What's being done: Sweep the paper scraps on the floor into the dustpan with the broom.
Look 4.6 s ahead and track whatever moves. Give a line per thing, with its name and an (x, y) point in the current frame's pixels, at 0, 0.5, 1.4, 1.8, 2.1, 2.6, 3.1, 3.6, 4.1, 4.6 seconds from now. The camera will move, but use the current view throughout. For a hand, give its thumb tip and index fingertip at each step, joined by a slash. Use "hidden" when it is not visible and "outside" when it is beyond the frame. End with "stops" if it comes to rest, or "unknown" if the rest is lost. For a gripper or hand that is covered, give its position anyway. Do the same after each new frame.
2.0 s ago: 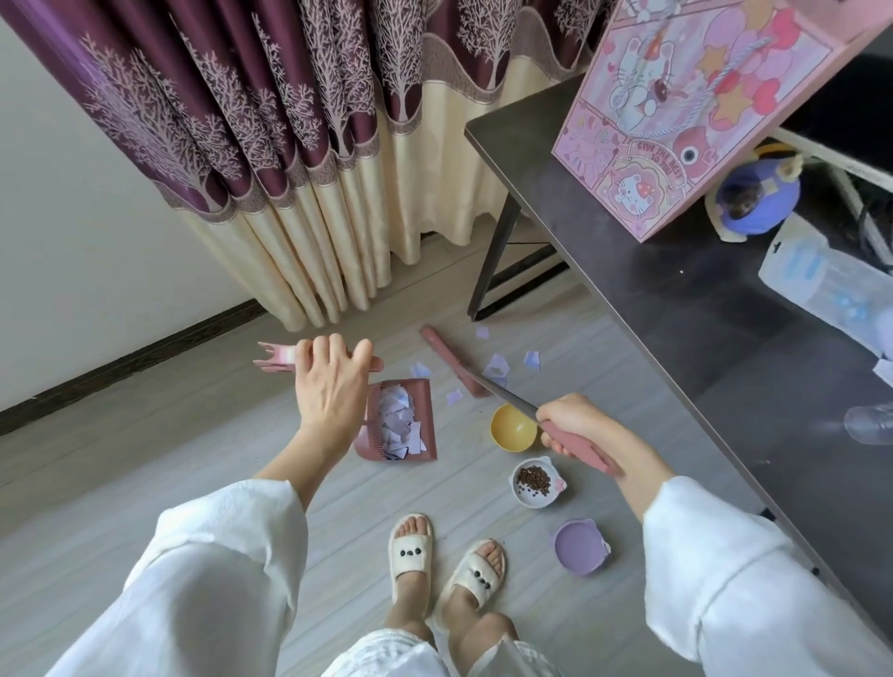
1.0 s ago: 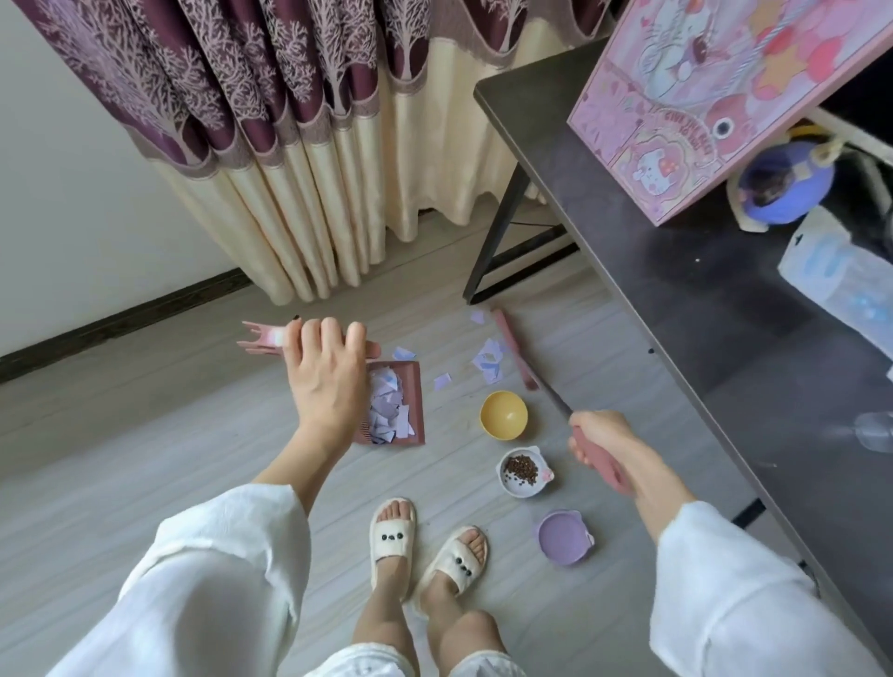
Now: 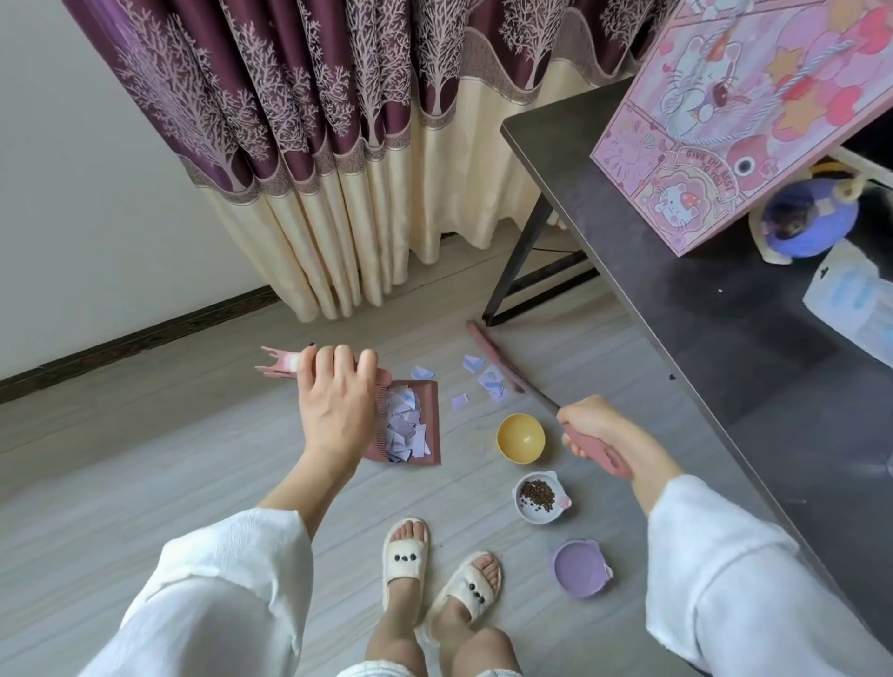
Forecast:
pink broom: (541, 399) (560, 396) (558, 403) (509, 411) (515, 402) (424, 436) (431, 414) (382, 428) (407, 410) (429, 419)
pink long-handled dustpan: (400, 423) (397, 426) (394, 422) (382, 431) (353, 464) (265, 499) (231, 443) (246, 432) (236, 441) (252, 435)
pile of pale purple paper scraps: (490, 380) (463, 388) (463, 388) (454, 400) (439, 405) (387, 419) (346, 406) (329, 402) (314, 401) (325, 400)
left hand: (359, 365)/(352, 375) (357, 367)/(350, 379) (351, 361)/(336, 379) (311, 383)/(298, 399) (283, 412)/(268, 431) (185, 412)/(190, 424) (195, 387)/(180, 377) (209, 387)/(206, 377) (208, 380)/(196, 385) (222, 380)/(214, 388)
right hand: (568, 424)/(564, 429) (592, 420)/(584, 423) (583, 446)/(579, 449) (549, 435)/(546, 446) (541, 429)/(535, 436) (465, 457)/(463, 470) (458, 445)/(451, 448) (415, 455)/(411, 471) (435, 443)/(424, 454) (448, 454)/(439, 466)

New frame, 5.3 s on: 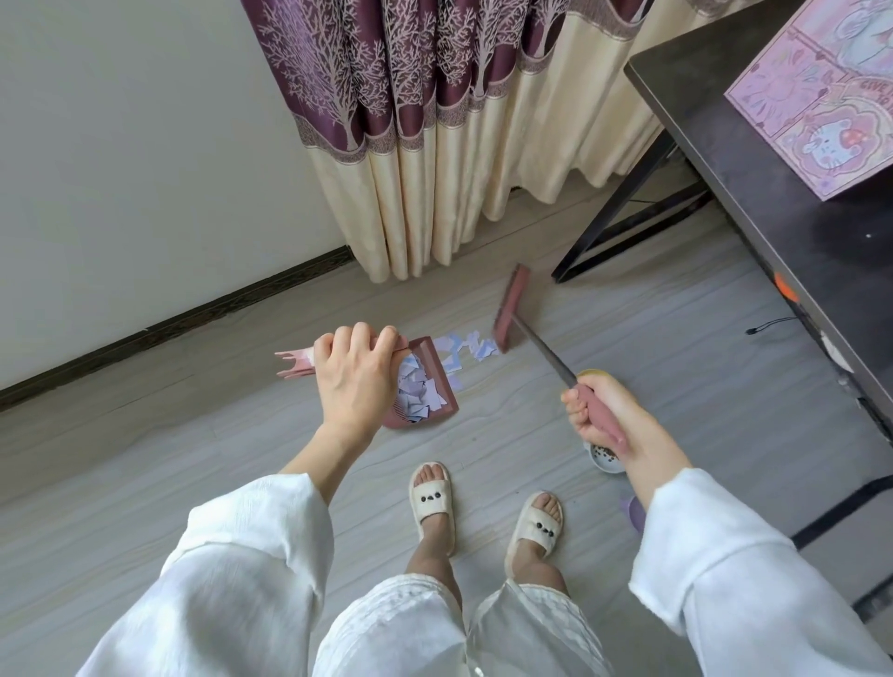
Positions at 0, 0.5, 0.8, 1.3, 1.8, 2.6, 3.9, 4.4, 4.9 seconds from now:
pink broom: (553, 359) (521, 356) (484, 359) (489, 355) (454, 367) (471, 376) (414, 362) (198, 420) outside
pink long-handled dustpan: (417, 385) (411, 388) (404, 390) (367, 387) (357, 384) (356, 391) (331, 414) (181, 514) outside
pile of pale purple paper scraps: (465, 349) (448, 355) (414, 382) (371, 383) (359, 384) (363, 390) (339, 412) (201, 496) outside
left hand: (389, 339)/(379, 346) (381, 342)/(373, 346) (360, 359)/(363, 349) (328, 358)/(324, 360) (322, 341)/(315, 345) (345, 346)/(335, 349) (277, 382)/(248, 409) (26, 551)/(33, 574) outside
right hand: (573, 383)/(572, 388) (541, 383)/(538, 391) (522, 370)/(523, 384) (522, 383)/(518, 388) (493, 388)/(493, 400) (509, 401)/(510, 419) (458, 369)/(466, 389) (255, 411)/(263, 415) outside

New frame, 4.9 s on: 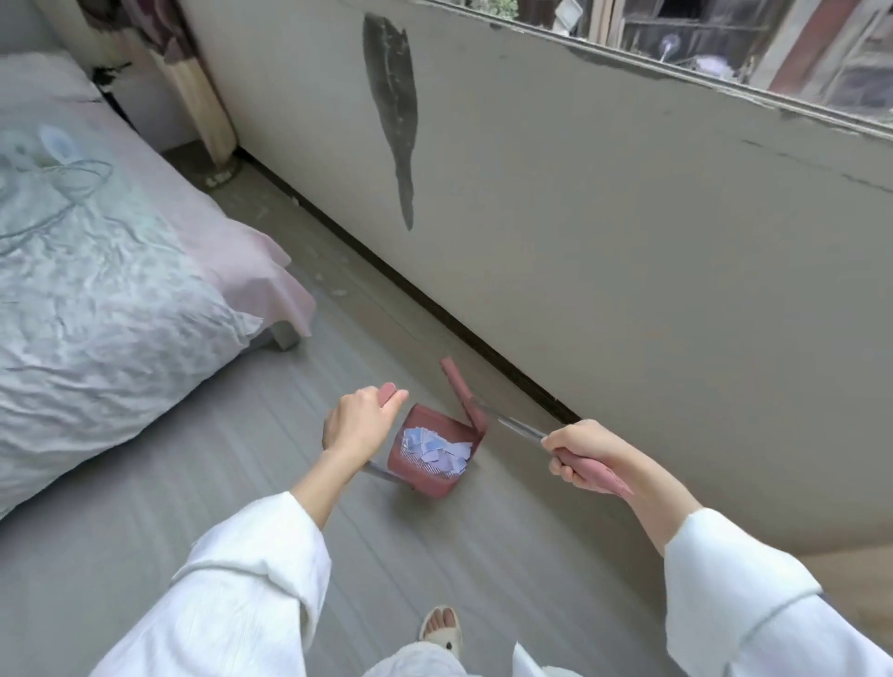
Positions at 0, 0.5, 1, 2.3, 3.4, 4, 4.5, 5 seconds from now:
pink broom: (516, 426) (427, 270) (366, 167) (224, 73) (183, 73) (181, 74) (179, 92) (186, 89)
pink long-handled dustpan: (433, 452) (376, 328) (345, 206) (193, 87) (144, 68) (151, 69) stops
pile of pale purple paper scraps: (435, 451) (379, 324) (346, 203) (192, 85) (144, 68) (152, 69) stops
left hand: (399, 384)/(377, 406) (341, 272)/(335, 287) (300, 166)/(299, 183) (169, 67)/(174, 85) (127, 60)/(128, 71) (138, 63)/(137, 73) (138, 78)/(129, 74) (144, 77)/(133, 75)
right hand: (549, 446)/(559, 442) (448, 281)/(450, 275) (385, 170)/(384, 166) (241, 77)/(237, 73) (194, 75)/(194, 78) (194, 70)/(197, 75) (192, 86)/(198, 94) (202, 83)/(207, 90)

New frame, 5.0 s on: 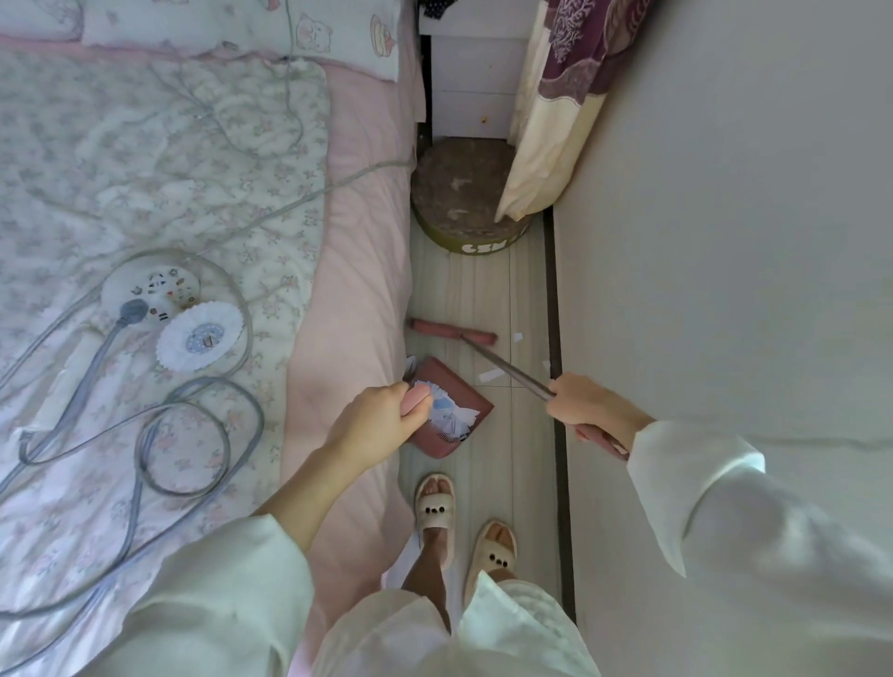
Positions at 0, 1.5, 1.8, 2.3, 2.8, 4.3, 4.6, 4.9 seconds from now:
pink broom: (512, 371) (605, 454) (606, 460) (557, 446) (514, 411) outside outside outside
pink long-handled dustpan: (445, 409) (502, 393) (509, 353) (485, 335) (467, 316) outside outside outside
pile of pale purple paper scraps: (448, 412) (504, 391) (513, 350) (487, 331) (468, 312) outside outside outside
left hand: (423, 397)/(394, 415) (467, 380)/(449, 405) (473, 333)/(453, 360) (444, 316)/(432, 341) (417, 301)/(405, 328) outside outside outside
right hand: (555, 404)/(554, 408) (630, 485)/(619, 487) (641, 474)/(638, 478) (587, 480)/(578, 489) (542, 450)/(535, 457) outside outside outside

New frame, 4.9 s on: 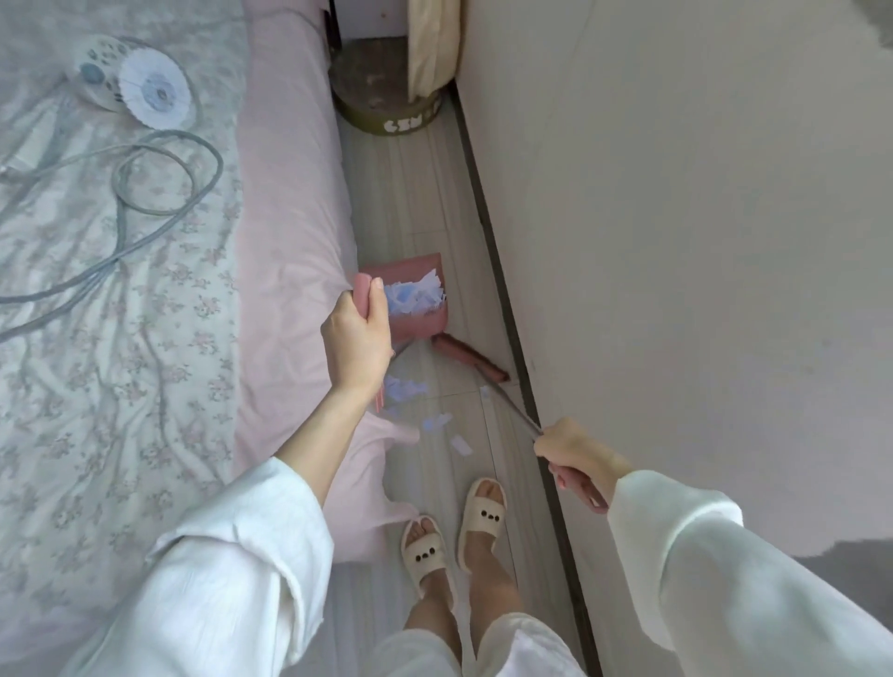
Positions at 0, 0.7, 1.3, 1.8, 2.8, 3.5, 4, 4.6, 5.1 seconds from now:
pink broom: (515, 408) (508, 461) (521, 571) (566, 632) outside outside outside outside outside
pink long-handled dustpan: (409, 299) (477, 376) (465, 479) (516, 624) outside outside outside outside outside
pile of pale purple paper scraps: (414, 295) (480, 373) (468, 475) (520, 620) outside outside outside outside outside
left hand: (370, 278)/(373, 317) (382, 384)/(387, 428) (402, 477)/(407, 528) (415, 617)/outside outside outside outside outside outside
right hand: (546, 450)/(545, 461) (545, 491)/(546, 514) (580, 606)/(575, 593) outside outside outside outside outside outside

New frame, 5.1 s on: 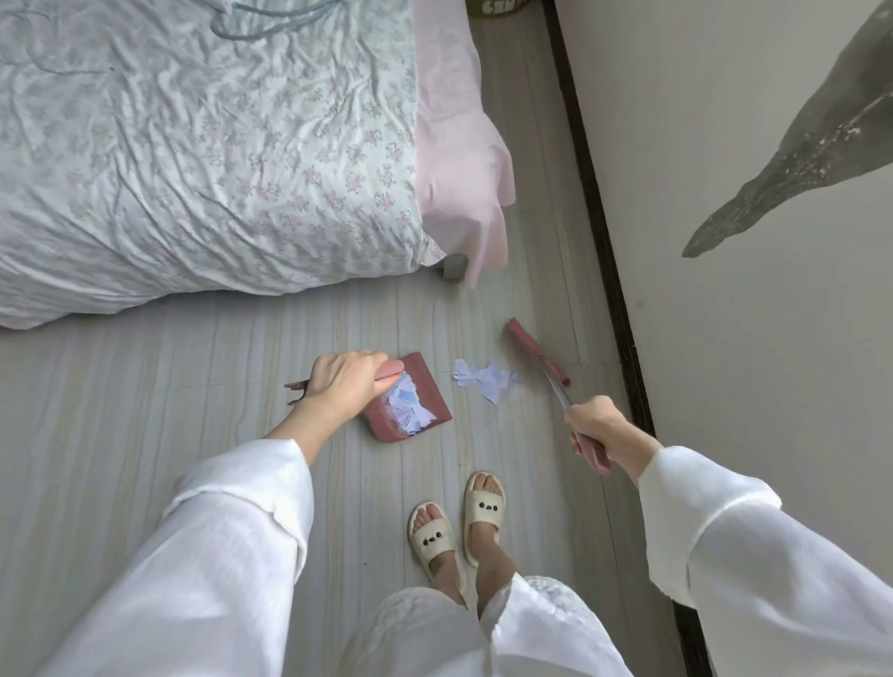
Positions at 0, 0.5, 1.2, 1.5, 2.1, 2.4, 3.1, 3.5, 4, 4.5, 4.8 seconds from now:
pink broom: (560, 392) (507, 394) (525, 374) (510, 368) (471, 371) (484, 370) (491, 393) (475, 423) (474, 402) (466, 425) (485, 417)
pink long-handled dustpan: (405, 399) (420, 379) (415, 390) (393, 392) (390, 388) (382, 391) (356, 411) (358, 413) (358, 419) (364, 424) (365, 428)
pile of pale purple paper scraps: (407, 403) (420, 382) (418, 393) (398, 398) (392, 393) (384, 396) (358, 419) (361, 421) (359, 430) (364, 437) (365, 437)
left hand: (400, 367)/(378, 363) (412, 342)/(396, 336) (399, 357)/(383, 347) (386, 358)/(378, 348) (379, 363)/(368, 358) (367, 362)/(354, 356) (361, 374)/(353, 363) (348, 386)/(345, 377) (351, 387)/(346, 380) (355, 408)/(346, 398) (354, 410)/(347, 401)
right hand: (581, 422)/(573, 430) (538, 422)/(540, 424) (557, 395)/(558, 401) (524, 396)/(524, 400) (509, 399)/(508, 400) (511, 397)/(512, 398) (529, 407)/(525, 407) (515, 438)/(510, 446) (510, 418)/(505, 426) (509, 437)/(511, 438) (525, 440)/(525, 449)

